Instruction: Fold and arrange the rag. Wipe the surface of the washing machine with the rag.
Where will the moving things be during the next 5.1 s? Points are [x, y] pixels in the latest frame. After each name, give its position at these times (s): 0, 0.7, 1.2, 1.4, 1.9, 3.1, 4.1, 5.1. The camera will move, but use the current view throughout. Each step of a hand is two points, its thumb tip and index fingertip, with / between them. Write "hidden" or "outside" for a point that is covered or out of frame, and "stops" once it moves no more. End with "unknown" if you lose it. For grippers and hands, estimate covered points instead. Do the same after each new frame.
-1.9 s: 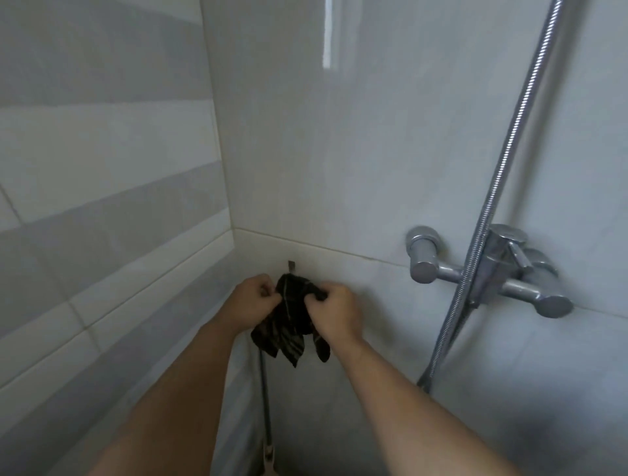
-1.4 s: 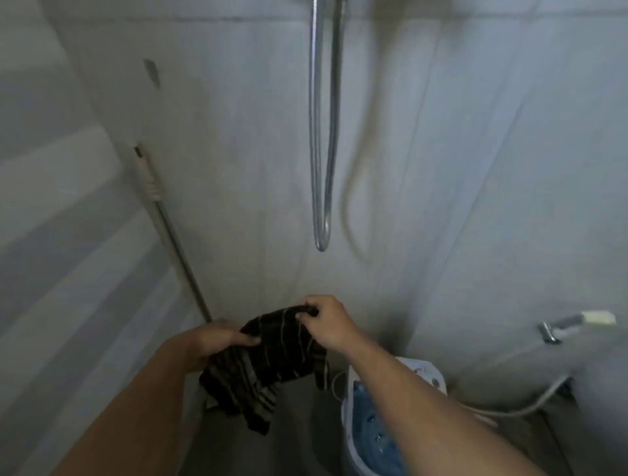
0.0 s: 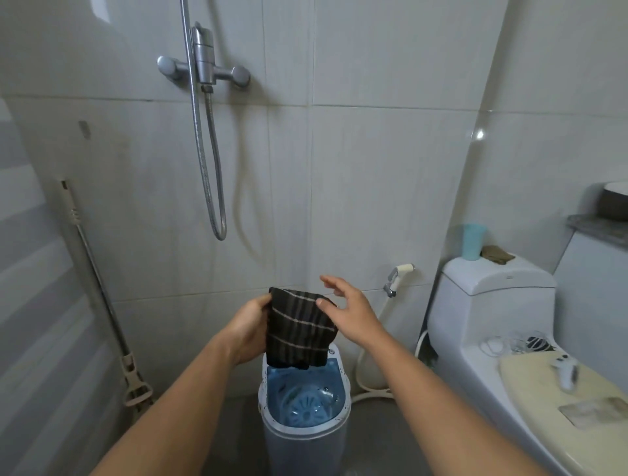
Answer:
dark striped rag: [297, 329] [318, 344] [315, 338] [300, 340] [302, 338] [299, 353] [281, 347] [273, 345]
left hand: [276, 297]/[297, 309] [299, 332]/[298, 298] [306, 315]/[310, 330] [293, 314]/[296, 321] [294, 310]/[295, 315] [288, 289]/[323, 330] [255, 375]/[259, 380] [259, 385]/[264, 383]
right hand: [317, 302]/[317, 284] [313, 325]/[316, 327] [309, 333]/[313, 332] [300, 330]/[298, 330] [310, 325]/[306, 315] [298, 332]/[292, 324] [281, 337]/[281, 333] [275, 346]/[276, 340]

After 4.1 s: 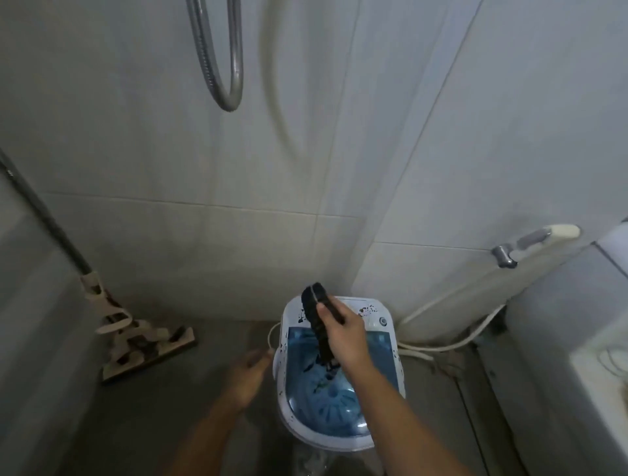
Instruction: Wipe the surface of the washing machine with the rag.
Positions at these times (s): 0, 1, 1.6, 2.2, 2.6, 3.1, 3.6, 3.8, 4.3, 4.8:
dark striped rag: [318, 319] [301, 300] [300, 300] [304, 292] [300, 305] [298, 308] [309, 298] [291, 323] [295, 322] [370, 303]
left hand: [272, 355]/[277, 359] [275, 355]/[282, 357] [272, 362]/[283, 355] [273, 365]/[283, 347] stops
right hand: [319, 305]/[319, 295] [305, 304]/[306, 293] [299, 310]/[306, 293] [297, 301]/[309, 283] [298, 320]/[303, 303] [296, 321]/[302, 302] [305, 308]/[314, 293] [291, 333]/[295, 315] [293, 335]/[298, 314] [367, 312]/[374, 296]

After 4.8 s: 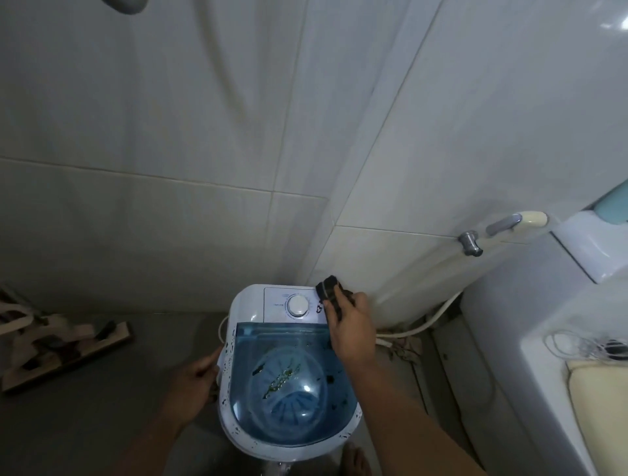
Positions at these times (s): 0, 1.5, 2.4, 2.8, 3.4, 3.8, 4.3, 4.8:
dark striped rag: [331, 293] [349, 292] [344, 299] [326, 305] [320, 302] [350, 307] [362, 351] [361, 427]
right hand: [327, 303]/[335, 285] [336, 297]/[350, 277] [346, 300]/[350, 288] [323, 318]/[329, 301] [316, 315]/[319, 299] [347, 298]/[350, 294] [359, 354]/[361, 340] [360, 432]/[367, 408]

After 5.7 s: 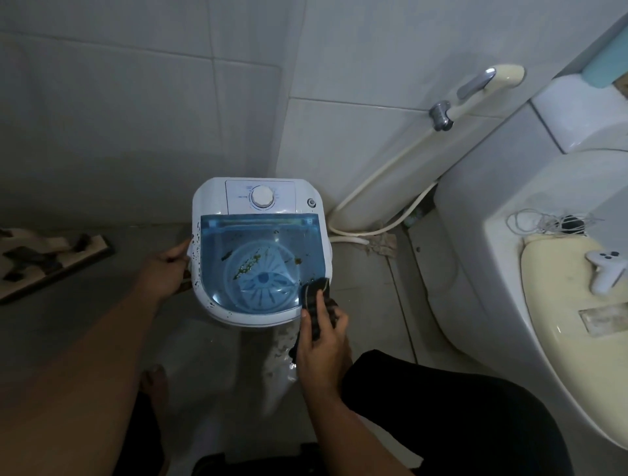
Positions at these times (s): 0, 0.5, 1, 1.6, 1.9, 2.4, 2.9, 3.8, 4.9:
dark striped rag: [314, 304] [245, 309] [207, 311] [190, 235] [186, 216] [187, 260] [220, 325] [223, 209] [213, 294]
right hand: [301, 313]/[318, 291] [240, 333]/[243, 306] [211, 330]/[207, 307] [199, 235]/[197, 216] [184, 217]/[190, 211] [191, 269]/[193, 260] [196, 303]/[193, 300] [223, 218]/[229, 198] [218, 301]/[212, 284]

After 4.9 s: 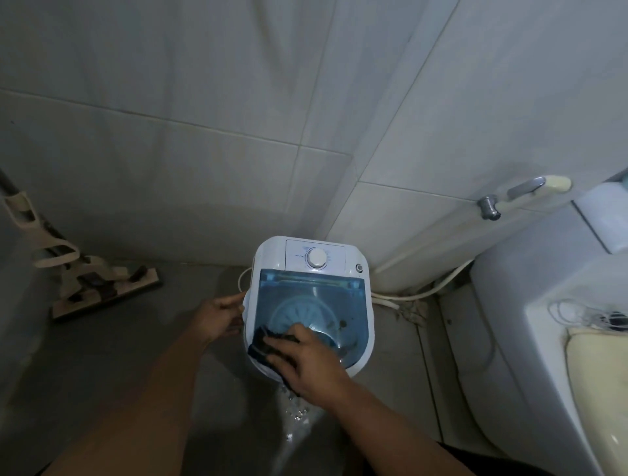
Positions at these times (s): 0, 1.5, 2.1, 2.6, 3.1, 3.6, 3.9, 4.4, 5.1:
dark striped rag: [267, 347] [318, 342] [366, 292] [300, 310] [319, 297] [281, 349] [324, 356] [265, 347] [268, 358]
right hand: [272, 355]/[266, 336] [314, 359]/[315, 340] [368, 298]/[372, 284] [300, 326]/[299, 306] [318, 310]/[320, 292] [284, 365]/[279, 346] [329, 373]/[322, 354] [266, 365]/[264, 343] [274, 378]/[266, 357]

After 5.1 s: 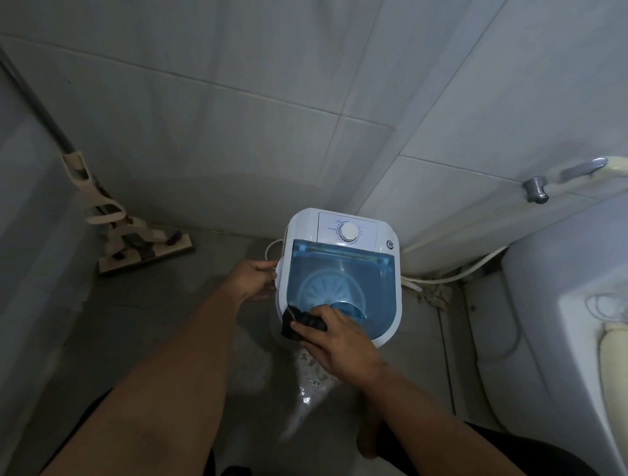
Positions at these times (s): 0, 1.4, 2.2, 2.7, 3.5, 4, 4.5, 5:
dark striped rag: [298, 322] [310, 195] [282, 348] [389, 245] [319, 223] [368, 274] [356, 247] [317, 204]
right hand: [303, 340]/[296, 320] [305, 197]/[307, 188] [289, 359]/[275, 347] [390, 225]/[392, 220] [315, 234]/[316, 219] [374, 249]/[373, 241] [348, 248]/[353, 241] [314, 214]/[317, 206]

